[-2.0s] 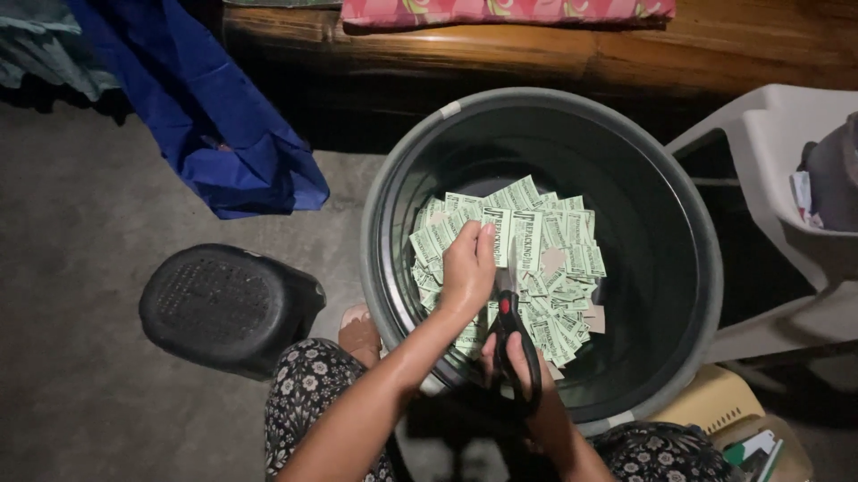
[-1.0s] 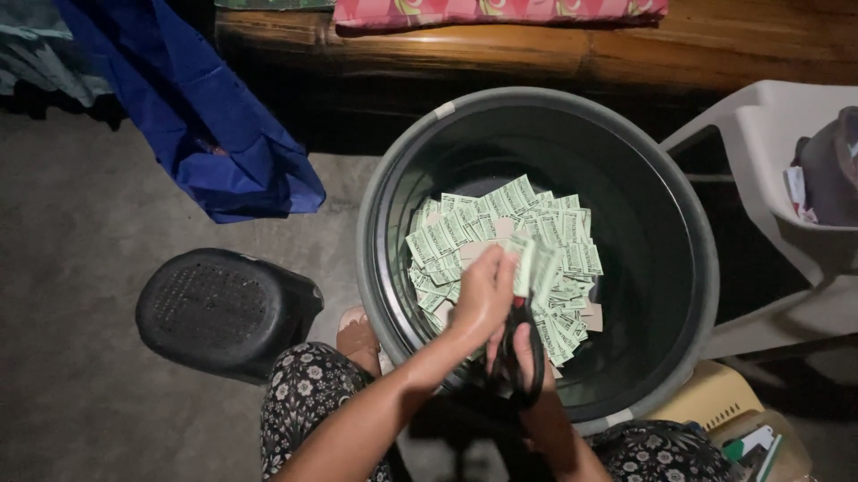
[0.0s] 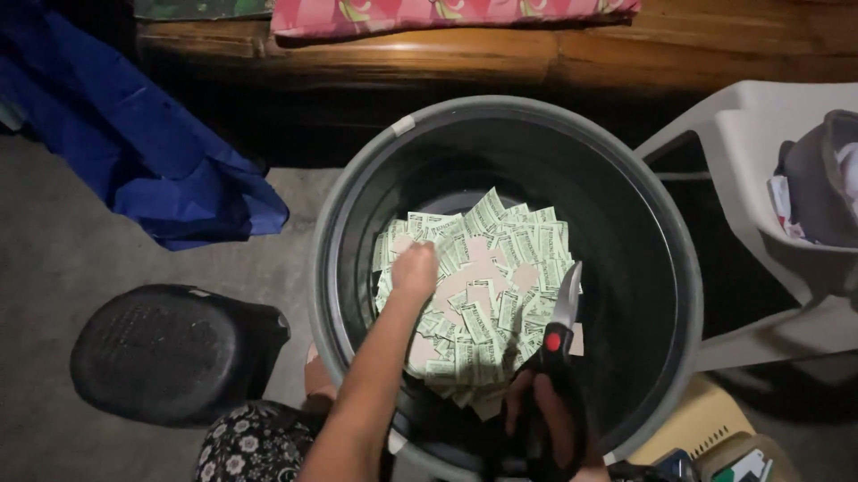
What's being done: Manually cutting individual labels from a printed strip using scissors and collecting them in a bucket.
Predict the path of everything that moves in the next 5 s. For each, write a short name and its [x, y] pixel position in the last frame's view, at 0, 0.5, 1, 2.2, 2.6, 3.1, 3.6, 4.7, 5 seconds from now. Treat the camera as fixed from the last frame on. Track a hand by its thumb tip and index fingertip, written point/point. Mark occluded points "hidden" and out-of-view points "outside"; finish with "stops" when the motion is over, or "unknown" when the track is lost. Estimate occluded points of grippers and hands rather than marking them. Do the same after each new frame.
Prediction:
black scissors with red pivot: [554, 353] [507, 363] [501, 350] [515, 345] [528, 329] [500, 347] [503, 341] [480, 356] [481, 358]
green printed label strip: hidden [354, 221] [375, 257] [399, 269] [413, 246] [397, 242] [419, 249] [413, 259] [427, 260]
left hand: [424, 268]/[428, 257] [440, 227]/[444, 275] [449, 268]/[447, 328] [482, 295]/[464, 346] [429, 252]/[431, 280] [424, 243]/[414, 303] [432, 249]/[431, 306] [436, 258]/[435, 314] [449, 262]/[442, 320]
right hand: [539, 375]/[512, 396] [516, 382]/[474, 389] [520, 369]/[469, 376] [522, 346]/[490, 368] [532, 340]/[505, 364] [517, 363]/[464, 369] [509, 355]/[484, 380] [498, 373]/[449, 383] [486, 371]/[458, 404]

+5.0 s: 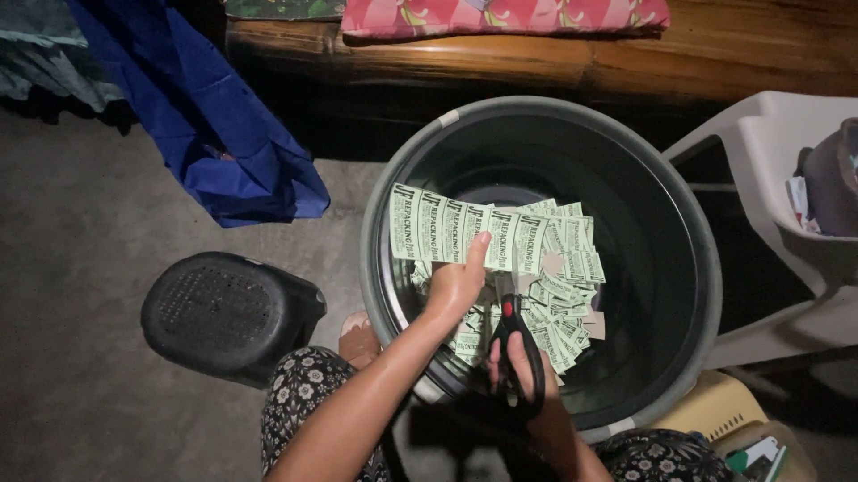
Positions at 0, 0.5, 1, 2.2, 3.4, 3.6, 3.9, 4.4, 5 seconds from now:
black scissors with red pivot: [511, 321] [532, 321] [545, 305] [527, 313] [505, 323] [517, 319] [523, 317] [530, 312] [513, 320]
green printed label strip: [466, 232] [478, 244] [481, 233] [494, 245] [488, 241] [492, 250] [496, 258] [490, 232] [503, 240]
left hand: [486, 235]/[477, 286] [508, 257]/[506, 303] [467, 221]/[469, 257] [481, 234]/[458, 280] [486, 236]/[481, 290] [500, 248]/[493, 294] [508, 260]/[496, 308] [461, 221]/[459, 247] [478, 231]/[476, 252]
right hand: [516, 332]/[488, 362] [541, 319]/[504, 337] [551, 313]/[522, 335] [533, 321]/[504, 346] [513, 334]/[481, 361] [526, 328]/[493, 348] [531, 322]/[494, 339] [542, 326]/[499, 336] [522, 333]/[486, 350]

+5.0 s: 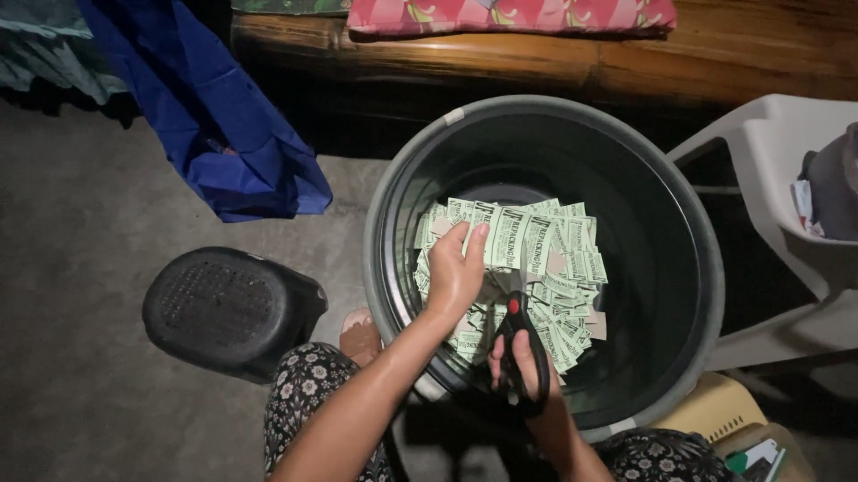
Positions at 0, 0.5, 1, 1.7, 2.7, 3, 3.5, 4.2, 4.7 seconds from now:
black scissors with red pivot: [516, 319] [530, 314] [506, 329] [517, 319] [580, 314] [559, 322] [568, 312] [616, 300] [583, 307]
green printed label strip: [507, 238] [513, 255] [491, 228] [515, 258] hidden hidden hidden hidden hidden
green printed label strip: hidden hidden hidden hidden hidden hidden [536, 198] [557, 200] [499, 229]
left hand: [482, 229]/[480, 250] [501, 241]/[488, 271] [479, 225]/[469, 252] [513, 257]/[496, 279] [466, 269]/[455, 232] [447, 263]/[449, 251] [467, 197]/[467, 201] [541, 289]/[531, 273] [495, 226]/[490, 244]
right hand: [525, 332]/[488, 349] [537, 325]/[500, 340] [521, 346]/[475, 353] [523, 330]/[493, 349] [579, 328]/[540, 350] [549, 339]/[526, 357] [551, 324]/[528, 345] [563, 311]/[582, 305] [544, 322]/[554, 323]

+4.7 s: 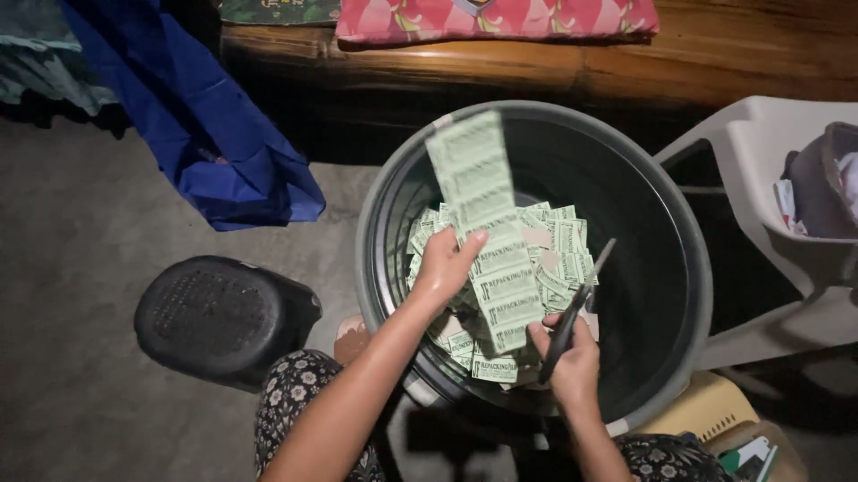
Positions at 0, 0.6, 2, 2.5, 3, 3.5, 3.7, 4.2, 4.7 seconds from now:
black scissors with red pivot: [574, 311] [590, 301] [591, 304] [550, 318] [533, 322] [538, 320] [536, 320] [546, 316] [525, 328]
green printed label strip: [488, 234] [512, 324] [538, 293] [425, 206] [431, 210] [440, 216] [444, 219] [467, 233] [434, 219]
left hand: [483, 231]/[478, 249] [534, 296]/[536, 306] [542, 329]/[541, 295] [452, 213]/[434, 211] [464, 216]/[463, 252] [476, 227]/[453, 276] [473, 225]/[455, 277] [487, 238]/[476, 287] [464, 221]/[460, 272]
right hand: [535, 326]/[545, 327] [539, 318]/[549, 312] [539, 327]/[553, 319] [558, 334]/[514, 329] [551, 339]/[502, 346] [553, 336]/[507, 344] [542, 334]/[516, 355] [555, 326]/[520, 350] [539, 342]/[491, 349]

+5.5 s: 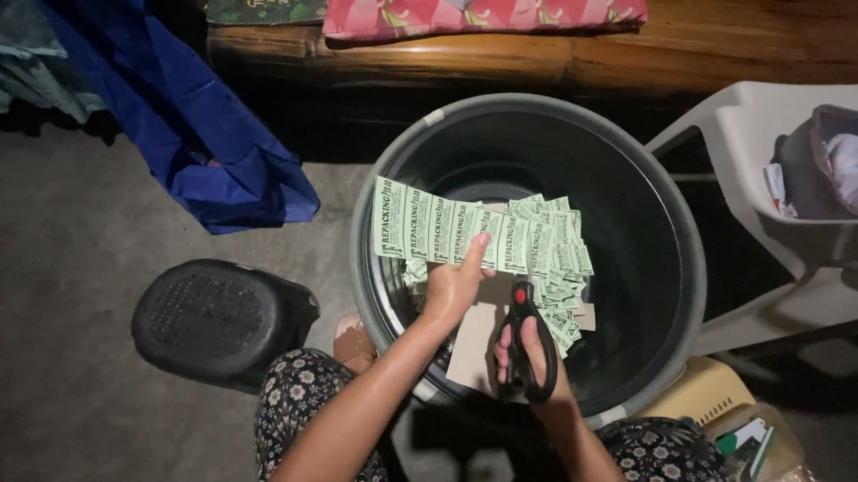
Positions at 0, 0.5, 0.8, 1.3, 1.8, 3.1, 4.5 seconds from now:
black scissors with red pivot: [521, 309] [544, 304] [531, 310] [518, 313] [530, 307] [512, 314] [512, 314]
green printed label strip: [459, 232] [462, 229] [445, 212] [472, 227] [478, 237] [483, 242] [484, 232]
left hand: [485, 237]/[492, 286] [474, 216]/[456, 236] [447, 207]/[465, 256] [470, 223]/[481, 278] [484, 234]/[482, 290] [492, 244]/[496, 295] [474, 229]/[435, 235]
right hand: [530, 319]/[504, 344] [552, 310]/[522, 333] [547, 324]/[499, 330] [526, 324]/[500, 347] [538, 316]/[508, 338] [519, 322]/[493, 350] [517, 324]/[488, 348]

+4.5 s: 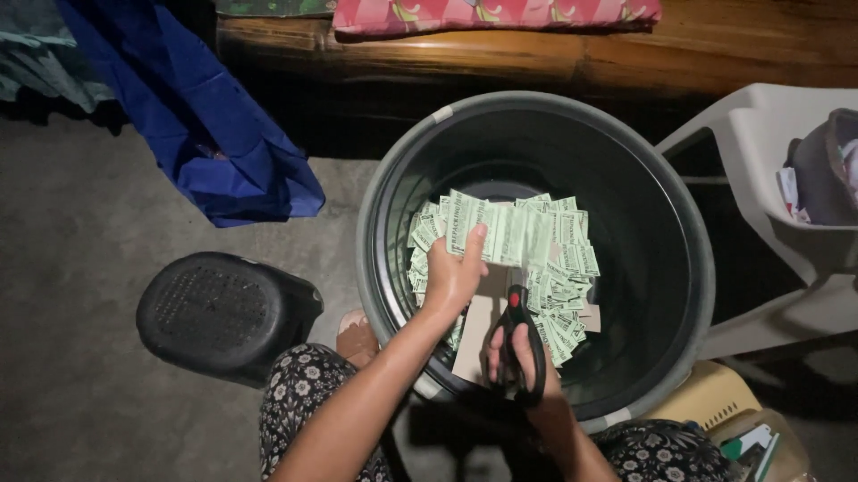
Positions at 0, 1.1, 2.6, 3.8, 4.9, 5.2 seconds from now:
black scissors with red pivot: [516, 313] [501, 321] [525, 314] [536, 308] [597, 312] [610, 327]
green printed label strip: [489, 230] [492, 235] [496, 221] [529, 265] hidden hidden
green printed label strip: [487, 303] [487, 303] [487, 303] [487, 303] [553, 272] [569, 276]
left hand: [480, 226]/[440, 232] [489, 232]/[463, 245] [470, 222]/[475, 238] [519, 265]/[516, 283] [471, 276]/[501, 272] [535, 302]/[529, 302]
right hand: [521, 323]/[492, 347] [515, 333]/[472, 341] [537, 329]/[494, 335] [538, 311]/[515, 336] [569, 314]/[563, 303] [590, 301]/[594, 305]

